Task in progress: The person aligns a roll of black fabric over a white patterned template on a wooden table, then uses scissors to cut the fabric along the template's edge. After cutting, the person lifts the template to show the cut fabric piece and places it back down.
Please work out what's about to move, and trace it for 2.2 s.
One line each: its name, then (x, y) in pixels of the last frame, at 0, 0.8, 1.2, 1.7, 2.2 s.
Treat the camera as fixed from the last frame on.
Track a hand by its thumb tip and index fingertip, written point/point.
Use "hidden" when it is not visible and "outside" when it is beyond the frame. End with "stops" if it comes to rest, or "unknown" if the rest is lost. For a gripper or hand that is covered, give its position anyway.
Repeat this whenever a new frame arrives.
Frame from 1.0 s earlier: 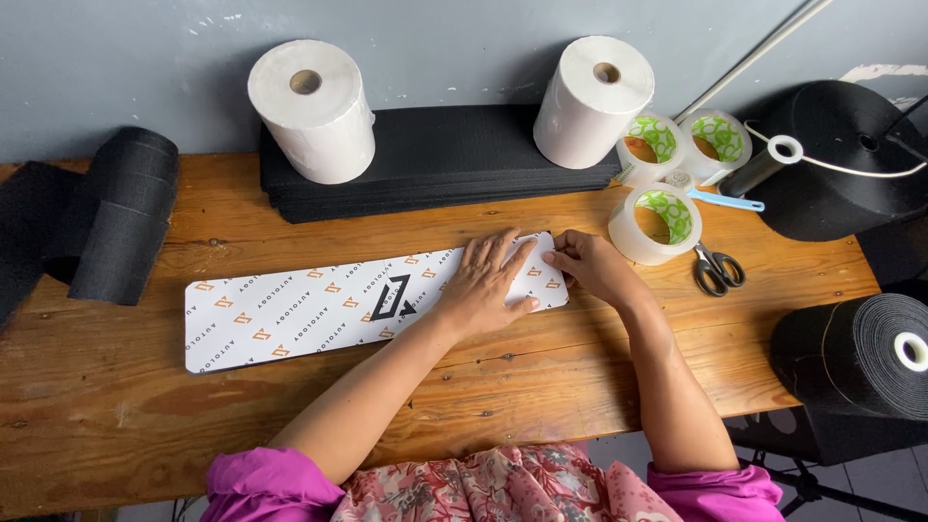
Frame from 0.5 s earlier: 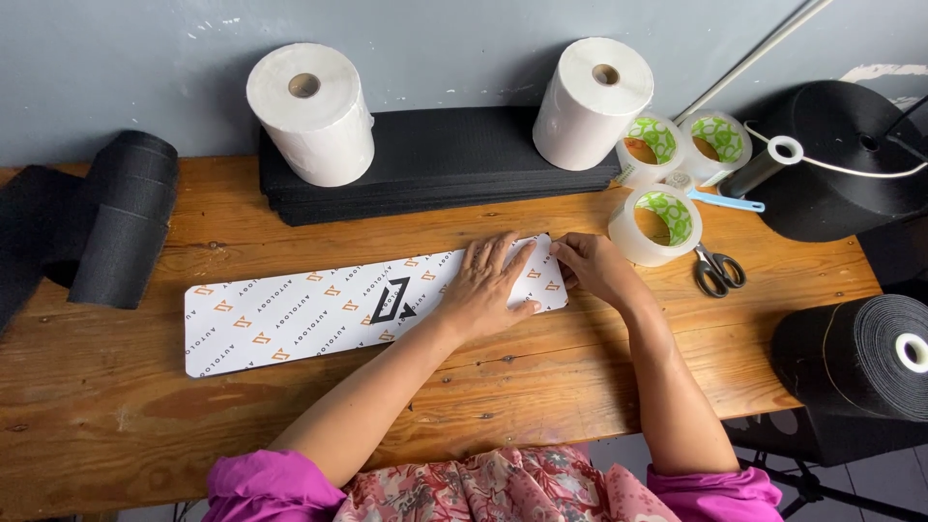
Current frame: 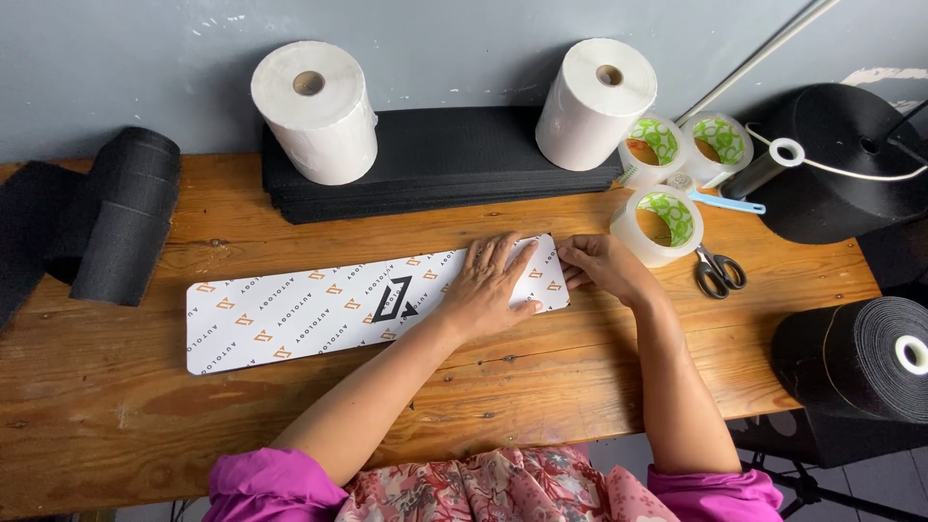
white patterned template: (378, 303) (378, 303) (377, 301) (377, 302) (396, 296)
left hand: (532, 310)/(533, 246) (533, 310)/(533, 248) (532, 309)/(534, 246) (533, 307)/(533, 245) (472, 258)/(466, 237)
right hand: (559, 250)/(550, 261) (562, 253)/(550, 260) (555, 260)/(548, 258) (548, 263)/(550, 260) (564, 251)/(570, 253)

